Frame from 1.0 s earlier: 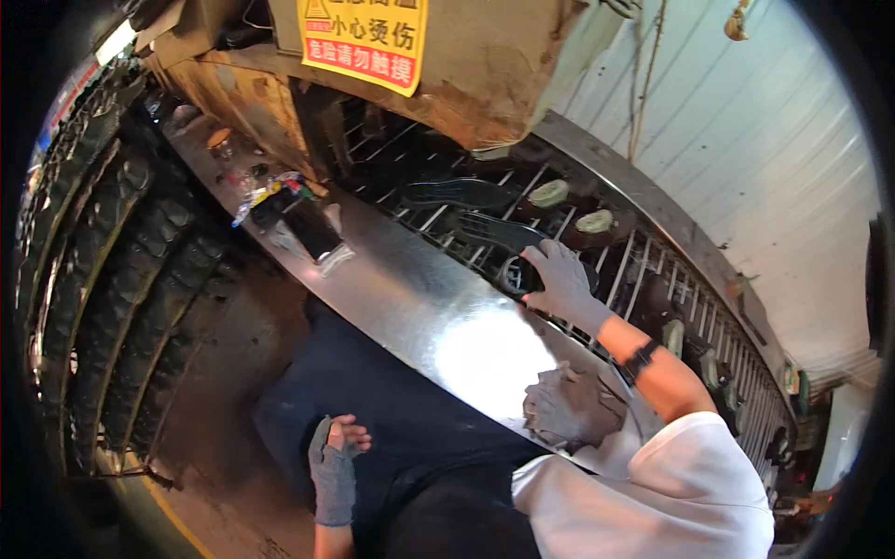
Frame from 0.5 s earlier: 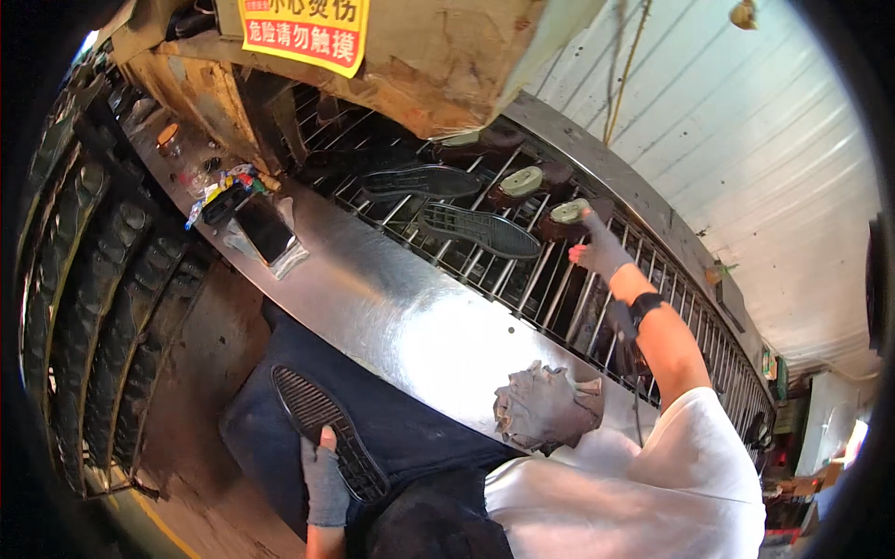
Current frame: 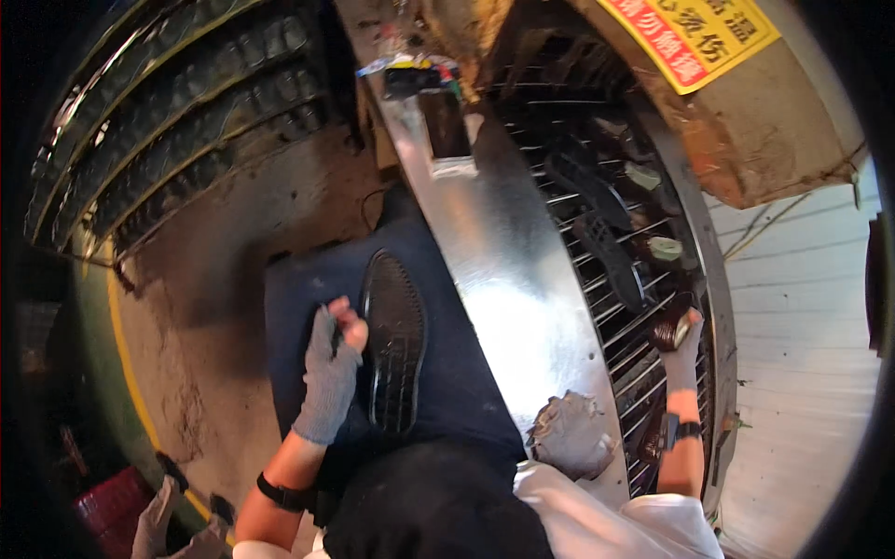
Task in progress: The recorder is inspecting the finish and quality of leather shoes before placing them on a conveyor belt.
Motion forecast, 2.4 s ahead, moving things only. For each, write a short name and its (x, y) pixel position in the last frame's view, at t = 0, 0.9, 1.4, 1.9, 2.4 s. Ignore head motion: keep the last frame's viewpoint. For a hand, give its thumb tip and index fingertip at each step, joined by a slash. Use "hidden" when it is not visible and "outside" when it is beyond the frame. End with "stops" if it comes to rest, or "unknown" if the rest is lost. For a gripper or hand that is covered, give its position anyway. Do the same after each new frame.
glossy brown leather shoe on a green last: (674, 323) (469, 345) (424, 359) (408, 382) (412, 387)
left hand: (359, 327)/(348, 303) (400, 282)/(375, 244) (360, 314)/(358, 260) (405, 384)/(383, 305) (418, 389)/(388, 315)
right hand: (696, 312)/(679, 301) (503, 333)/(457, 337) (469, 334)/(419, 345) (440, 388)/(411, 392) (437, 390)/(414, 396)

